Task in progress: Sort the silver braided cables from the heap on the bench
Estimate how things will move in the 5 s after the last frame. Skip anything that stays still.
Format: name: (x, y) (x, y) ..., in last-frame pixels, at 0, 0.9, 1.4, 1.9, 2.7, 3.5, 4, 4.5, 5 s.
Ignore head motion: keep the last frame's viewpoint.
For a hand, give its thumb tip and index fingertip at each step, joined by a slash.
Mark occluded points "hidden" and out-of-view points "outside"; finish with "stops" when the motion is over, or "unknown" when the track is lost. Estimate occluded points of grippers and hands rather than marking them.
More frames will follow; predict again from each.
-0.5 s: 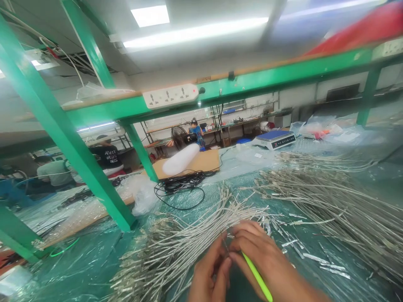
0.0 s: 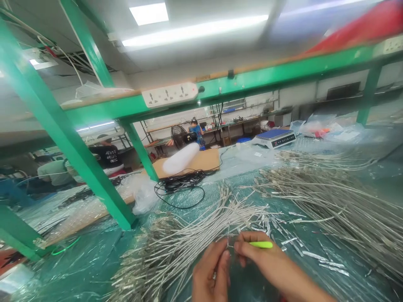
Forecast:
neon green hand tool: (260, 245) (270, 231) (261, 266) (266, 243) (260, 255) (258, 254) (259, 256) (279, 257) (255, 282)
silver braided cable: (228, 246) (201, 233) (226, 250) (234, 251) (230, 248) (230, 247) (228, 248) (219, 242) (219, 246)
left hand: (228, 256)/(231, 242) (206, 237)/(210, 232) (227, 254)/(227, 262) (239, 262)/(240, 261) (231, 257)/(231, 261) (234, 256)/(232, 259) (230, 255)/(227, 259) (223, 248)/(219, 250) (220, 250)/(218, 253)
right hand: (235, 243)/(242, 259) (245, 222)/(252, 237) (235, 254)/(237, 252) (239, 230)/(247, 247) (232, 246)/(240, 257) (232, 248)/(241, 257) (233, 249)/(240, 258) (244, 234)/(238, 249) (237, 270)/(223, 264)

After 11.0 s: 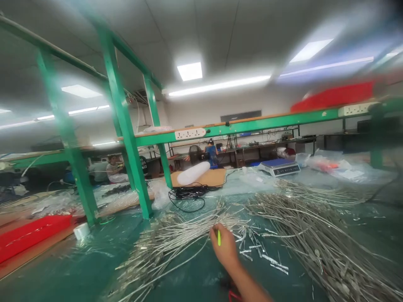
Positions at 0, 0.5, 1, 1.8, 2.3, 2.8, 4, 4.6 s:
neon green hand tool: (219, 237) (219, 236) (220, 234) (221, 237) (225, 243) (221, 235) (222, 233) (224, 232)
silver braided cable: (207, 240) hidden hidden (210, 238) (213, 242) (208, 235) (209, 230) (207, 228)
dark smartphone: hidden hidden (233, 212) (114, 230) (72, 292) (113, 248) hidden hidden

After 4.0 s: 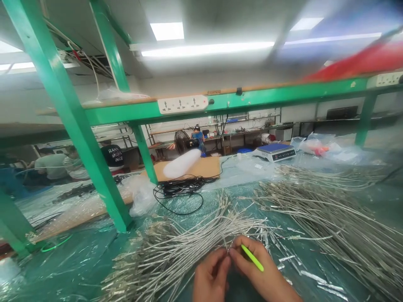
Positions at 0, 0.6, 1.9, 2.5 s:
neon green hand tool: (253, 258) (256, 256) (254, 279) (253, 276)
silver braided cable: (228, 251) (224, 248) (218, 246) (219, 245)
left hand: (232, 257)/(233, 255) (227, 253)/(228, 253) (222, 251)/(222, 253) (222, 252)/(222, 253)
right hand: (230, 252)/(238, 262) (234, 243)/(236, 258) (231, 260)/(221, 258) (230, 261)/(221, 261)

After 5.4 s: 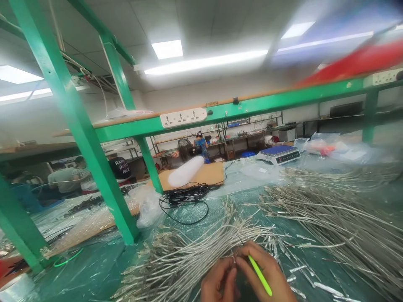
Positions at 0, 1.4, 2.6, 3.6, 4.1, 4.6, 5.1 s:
neon green hand tool: (260, 275) (267, 263) (262, 263) (257, 269) (257, 280) (261, 272) (266, 257)
silver braided cable: (234, 259) (232, 269) (231, 257) (227, 257) (233, 263) (236, 261) (233, 262)
left hand: (234, 269)/(238, 265) (224, 273)/(231, 280) (235, 269)/(233, 270) (230, 263)/(227, 266) (234, 270)/(235, 279) (238, 270)/(239, 270) (235, 270)/(241, 273)
right hand: (240, 259)/(239, 269) (237, 255)/(245, 285) (241, 255)/(244, 267) (257, 272)/(244, 265) (238, 267)/(243, 279) (243, 256)/(246, 269) (249, 240)/(250, 253)

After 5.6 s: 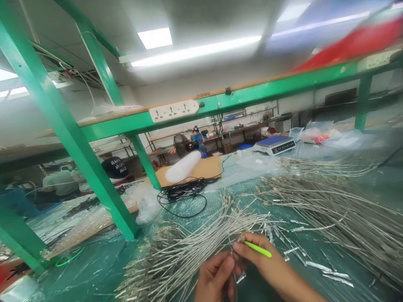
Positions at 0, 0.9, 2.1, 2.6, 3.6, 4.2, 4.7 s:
neon green hand tool: (258, 249) (255, 249) (257, 265) (256, 270) (257, 262) (231, 287) (231, 287)
left hand: (233, 258)/(239, 273) (231, 257)/(233, 252) (231, 258)/(234, 252) (231, 259)/(236, 254) (230, 255)/(232, 253) (229, 256)/(233, 252) (225, 253)/(235, 256)
right hand: (235, 246)/(238, 260) (238, 243)/(243, 252) (239, 254)/(237, 257) (240, 255)/(237, 259) (243, 249)/(244, 255) (264, 279)/(248, 274) unknown

